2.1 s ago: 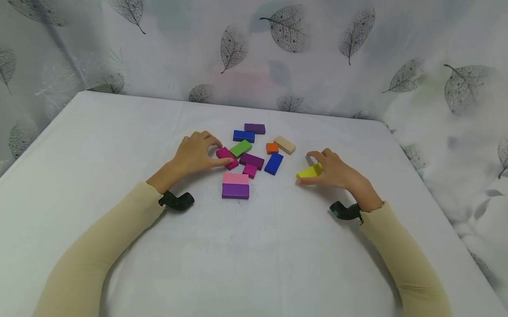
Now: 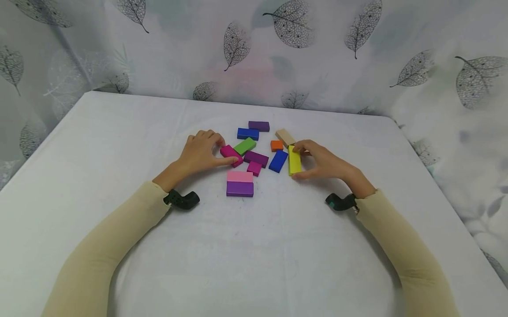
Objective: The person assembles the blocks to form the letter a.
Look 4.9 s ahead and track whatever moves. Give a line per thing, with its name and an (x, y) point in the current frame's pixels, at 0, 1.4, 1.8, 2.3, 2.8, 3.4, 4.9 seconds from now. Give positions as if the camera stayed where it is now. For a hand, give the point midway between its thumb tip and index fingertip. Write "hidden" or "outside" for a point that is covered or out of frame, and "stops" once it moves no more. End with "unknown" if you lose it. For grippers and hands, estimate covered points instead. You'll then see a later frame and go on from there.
yellow block: (294, 160) (289, 143) stops
plain wooden block: (286, 137) (281, 123) stops
dark purple block: (259, 126) (259, 126) (259, 126) (259, 126) (259, 126) (264, 128) (274, 132)
blue block: (248, 134) (248, 134) (248, 134) (248, 134) (248, 134) (248, 134) (259, 138)
left hand: (230, 154) (230, 155) (233, 144) (259, 132) (270, 129) (265, 127) (281, 124)
right hand: (297, 164) (292, 148) (293, 144) stops

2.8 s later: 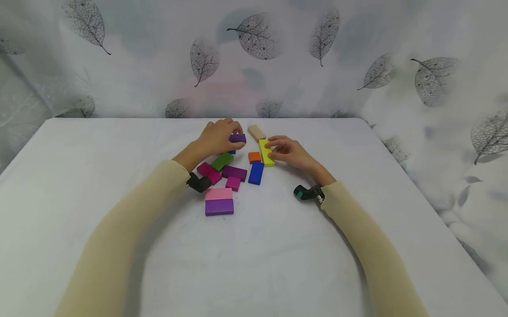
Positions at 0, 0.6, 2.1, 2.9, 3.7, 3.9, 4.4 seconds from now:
plain wooden block: (256, 133) (256, 133) (256, 133) (259, 134) (258, 134) (253, 131) (244, 127)
dark purple block: (237, 138) (239, 139) (251, 142) stops
left hand: (244, 140) (240, 138) (255, 134) (260, 132) (257, 133) (253, 131) (243, 126)

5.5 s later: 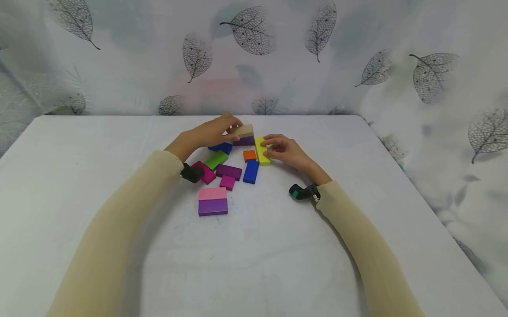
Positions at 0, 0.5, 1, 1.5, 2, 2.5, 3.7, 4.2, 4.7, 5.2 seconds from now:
plain wooden block: (243, 131) (248, 142) (246, 148) (235, 146) (233, 150) (229, 153) (222, 142) stops
blue block: (221, 148) (221, 148) (221, 148) (221, 148) hidden hidden (180, 140) stops
left hand: (242, 134) (248, 143) (246, 149) (234, 149) (232, 149) (228, 153) (220, 142) (222, 143) (225, 151) (223, 142)

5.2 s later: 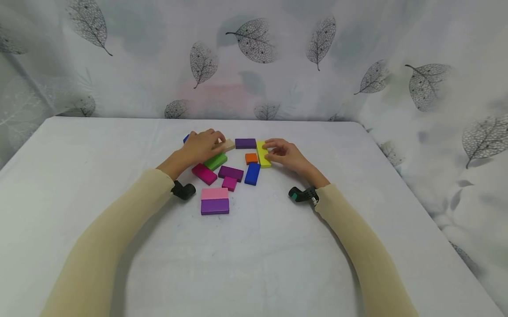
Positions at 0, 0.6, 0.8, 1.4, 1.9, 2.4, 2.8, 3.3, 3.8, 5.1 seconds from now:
left hand: (226, 144) (227, 147) (228, 147) (228, 147) (229, 147) (238, 147) (244, 150) (254, 156) (255, 159) (260, 159)

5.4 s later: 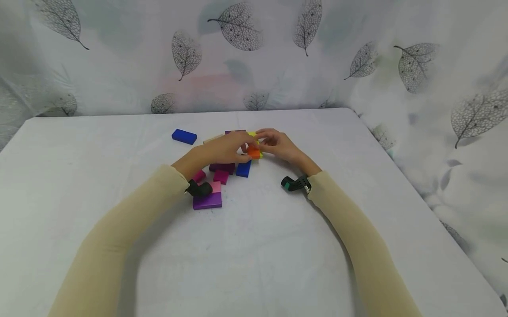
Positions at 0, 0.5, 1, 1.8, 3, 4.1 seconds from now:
small orange block: (254, 153) (259, 163) stops
left hand: (257, 155) (261, 162) (259, 164) (259, 164) (248, 166) (239, 165)

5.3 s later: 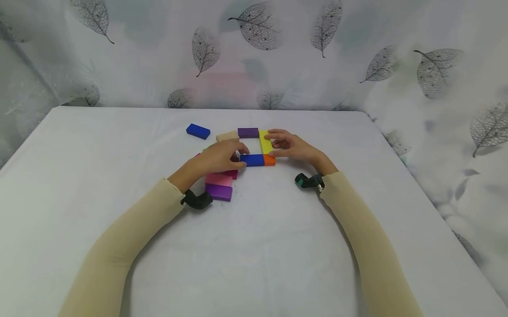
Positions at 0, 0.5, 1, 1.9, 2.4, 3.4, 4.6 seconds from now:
left hand: (250, 160) (241, 161) (237, 163) (231, 163) (231, 162) (221, 154) (219, 150)

